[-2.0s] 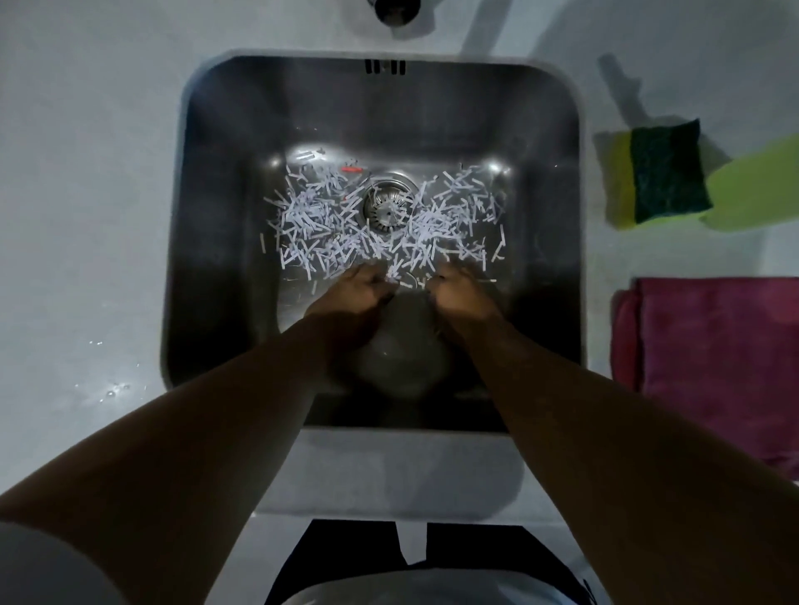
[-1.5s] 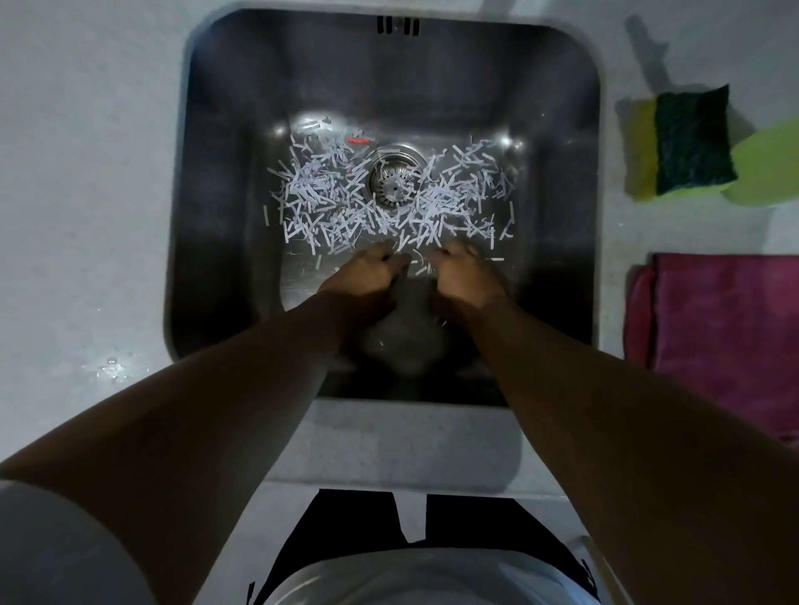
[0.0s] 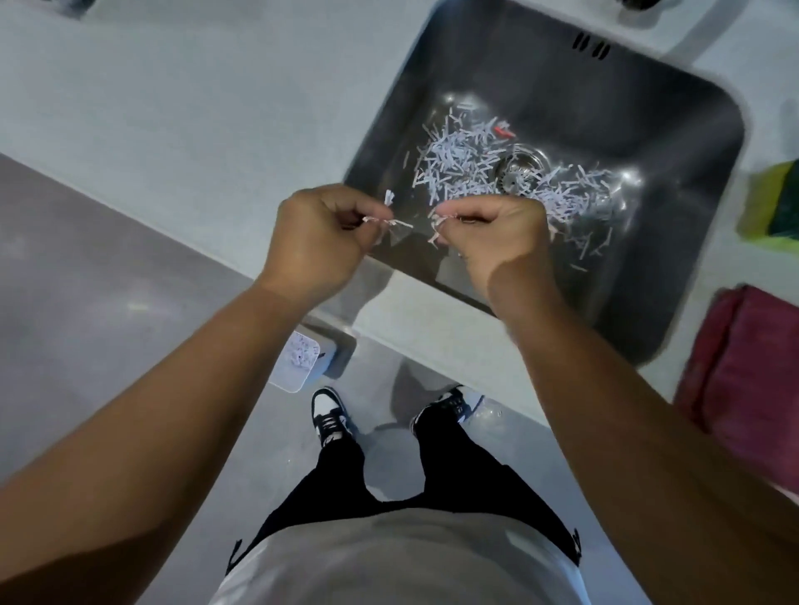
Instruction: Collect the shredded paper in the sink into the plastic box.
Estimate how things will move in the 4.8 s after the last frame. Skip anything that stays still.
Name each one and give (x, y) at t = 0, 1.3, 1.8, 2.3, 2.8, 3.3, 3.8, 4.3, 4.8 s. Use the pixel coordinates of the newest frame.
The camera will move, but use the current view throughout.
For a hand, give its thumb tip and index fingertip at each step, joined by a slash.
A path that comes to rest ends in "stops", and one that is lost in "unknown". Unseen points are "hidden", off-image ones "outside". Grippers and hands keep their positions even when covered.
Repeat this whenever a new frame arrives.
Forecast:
bunch of white paper shreds: (386, 220) hidden (263, 363) (260, 359) (262, 361) (255, 353) (260, 359) (265, 353) (265, 353)
bunch of white paper shreds: (438, 226) (294, 355) (284, 357) (272, 364) (276, 364) stops
right hand: (440, 223)/(437, 208) (291, 350)/(296, 350) (281, 356)/(280, 355) (262, 366)/(266, 364) (269, 354)/(270, 359) (277, 356)/(274, 359) (283, 352)/(278, 357) (278, 351)/(276, 353) (295, 351)/(292, 346)

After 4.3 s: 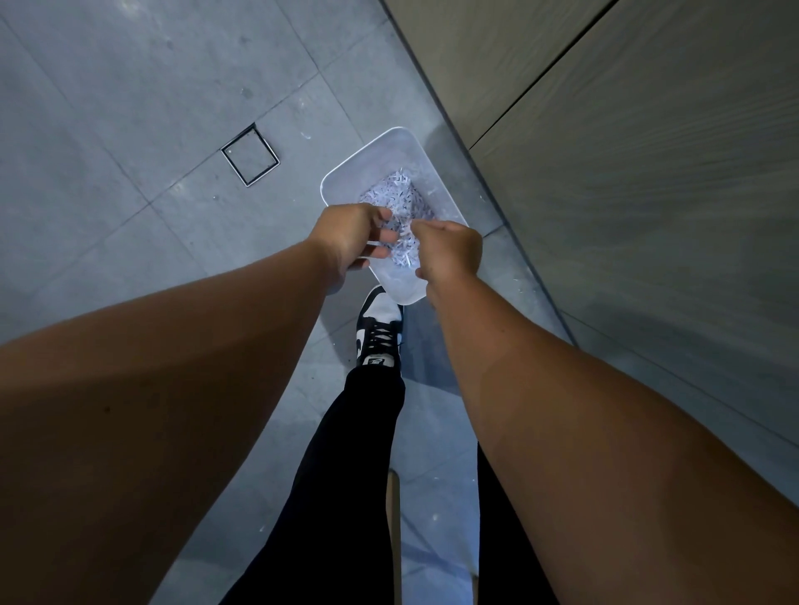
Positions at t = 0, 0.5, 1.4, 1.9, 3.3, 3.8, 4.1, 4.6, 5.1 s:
right hand: (415, 225)/(414, 228) (443, 242)/(434, 227) unknown

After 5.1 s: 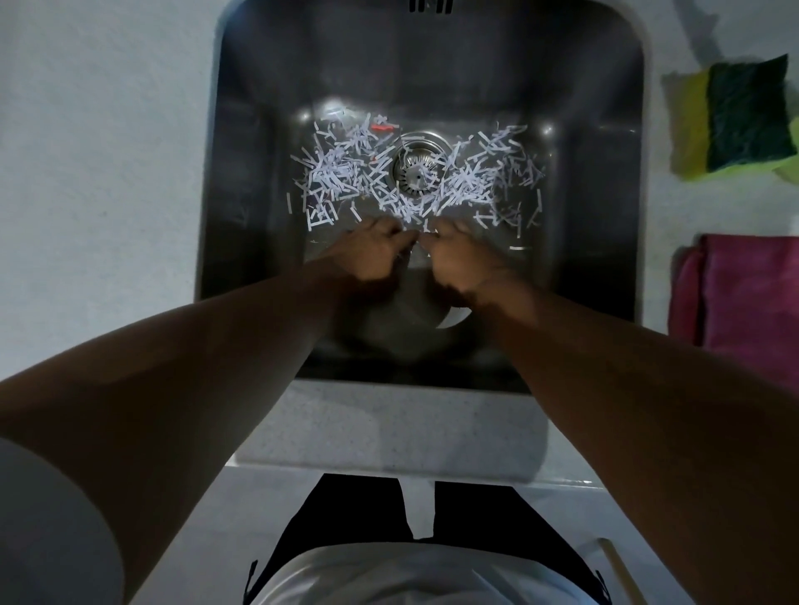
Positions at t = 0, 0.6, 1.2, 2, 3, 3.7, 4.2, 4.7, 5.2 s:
bunch of white paper shreds: (402, 234) (383, 262) (395, 254) (400, 243) (138, 482) (180, 527) (222, 470) (230, 452) (230, 459)
bunch of white paper shreds: (429, 231) (456, 261) (449, 263) (492, 228) (221, 388) (222, 481) (270, 436) (272, 433) (255, 447)
left hand: (401, 264)/(416, 230) (368, 273)/(381, 271) (390, 282)/(392, 273) (389, 250)/(401, 244) (152, 463)/(141, 474) (185, 517)/(186, 516) (228, 473)/(228, 465) (238, 447)/(235, 453) (230, 456)/(234, 454)
right hand: (439, 263)/(420, 227) (476, 265)/(466, 268) (450, 285)/(446, 278) (502, 239)/(493, 232) (227, 412)/(209, 406) (222, 478)/(210, 485) (272, 442)/(273, 436) (264, 433)/(272, 432) (255, 445)/(252, 452)

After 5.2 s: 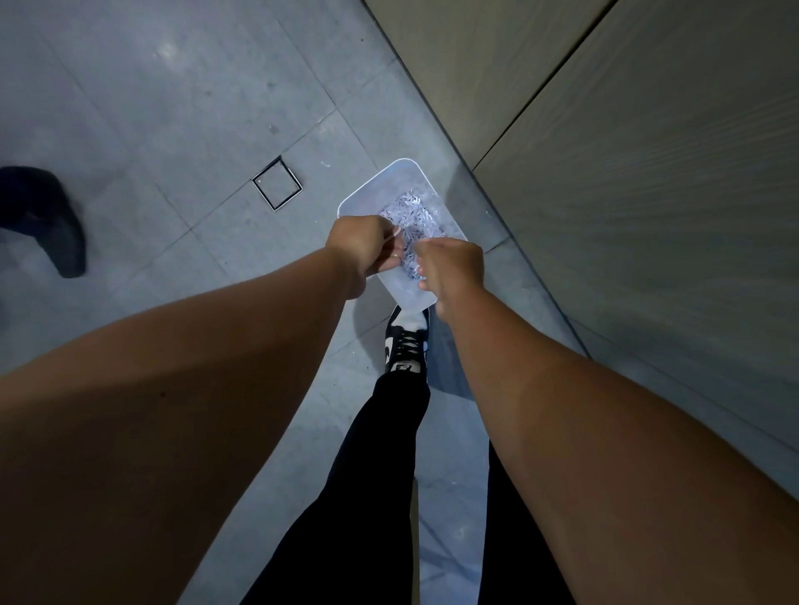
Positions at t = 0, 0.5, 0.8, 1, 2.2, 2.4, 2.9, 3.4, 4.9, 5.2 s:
left hand: (386, 233)/(395, 238) (386, 230)/(401, 240) (375, 225)/(391, 236) (377, 224)/(392, 233) (400, 209)/(412, 221) (396, 209)/(409, 223) (389, 215)/(404, 227) (379, 219)/(397, 223) (383, 214)/(406, 216) (382, 215)/(406, 218)
right hand: (422, 253)/(413, 257) (416, 244)/(411, 246) (421, 256)/(421, 246) (428, 264)/(425, 246) (416, 253)/(429, 254) (446, 265)/(446, 238) (424, 262)/(426, 254) (398, 264)/(405, 254) (406, 251)/(406, 252) (419, 251)/(417, 265)

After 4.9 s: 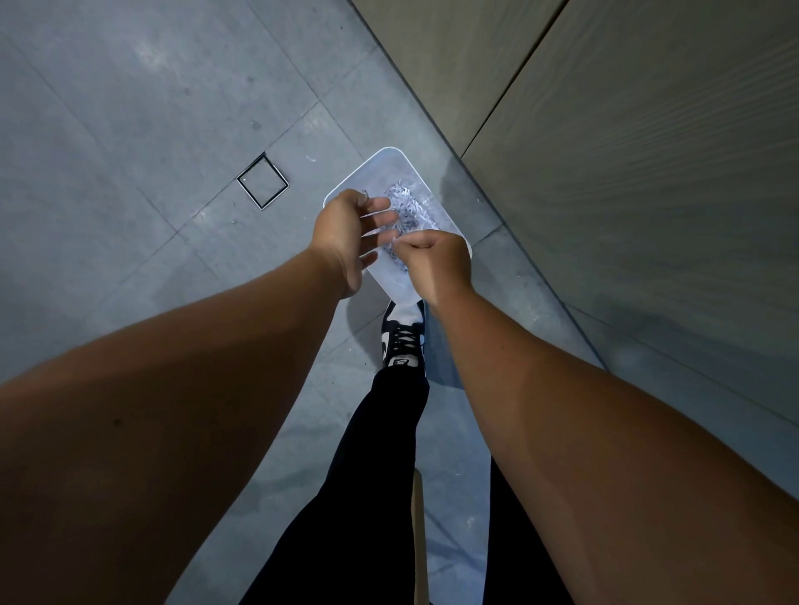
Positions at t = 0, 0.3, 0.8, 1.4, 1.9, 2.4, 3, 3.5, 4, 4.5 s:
bunch of white paper shreds: (376, 230) (378, 228) (391, 221) (394, 225) (394, 225) (394, 225) hidden hidden hidden hidden
left hand: (368, 205)/(392, 206) (367, 207)/(392, 208) (395, 225)/(399, 225) (366, 229)/(371, 230) (389, 249)/(382, 247) (377, 244)/(381, 236) (428, 230)/(454, 217) unknown
right hand: (394, 242)/(395, 244) (408, 242)/(407, 257) (399, 227)/(394, 229) (421, 252)/(413, 248) (410, 249)/(416, 251) (425, 230)/(412, 233) (496, 229)/(488, 220) unknown

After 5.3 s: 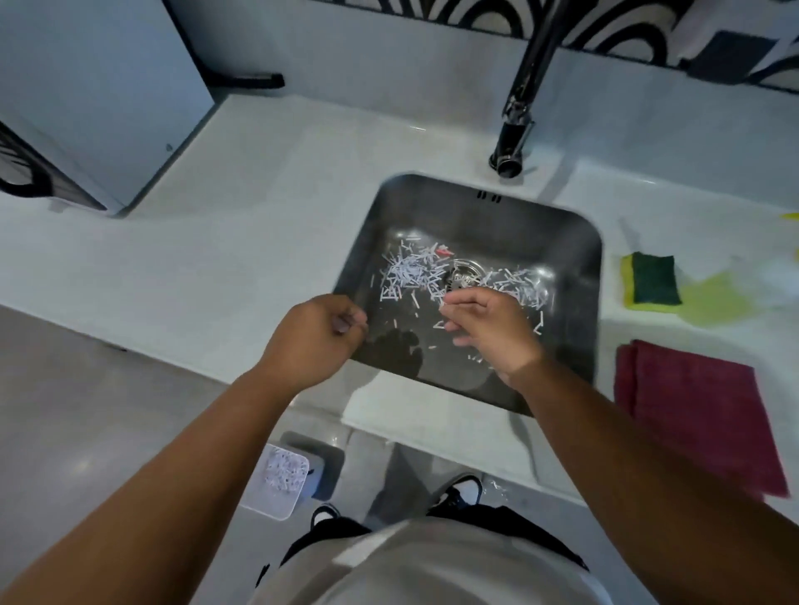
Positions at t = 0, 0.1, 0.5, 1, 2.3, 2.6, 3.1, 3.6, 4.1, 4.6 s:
bunch of white paper shreds: hidden hidden hidden hidden (471, 340) (466, 329) (391, 312) (412, 320) (399, 291) (409, 284)
bunch of white paper shreds: hidden (482, 353) (482, 353) (478, 353) (501, 357) (509, 344) (463, 325) (440, 329) (461, 312) (430, 289)
left hand: (357, 326)/(362, 326) (385, 321)/(394, 323) (418, 332)/(417, 336) (413, 342)/(403, 340) (475, 354)/(468, 350) (465, 337)/(466, 331) (392, 319)/(395, 315) (411, 328)/(414, 330) (392, 296)/(399, 298) (411, 306)/(414, 295)
right hand: (448, 309)/(443, 302) (477, 312)/(473, 305) (505, 342)/(493, 334) (488, 351)/(476, 343) (501, 358)/(501, 361) (514, 346)/(508, 347) (462, 329)/(458, 326) (443, 330)/(438, 334) (470, 316)/(458, 314) (441, 311)/(424, 297)

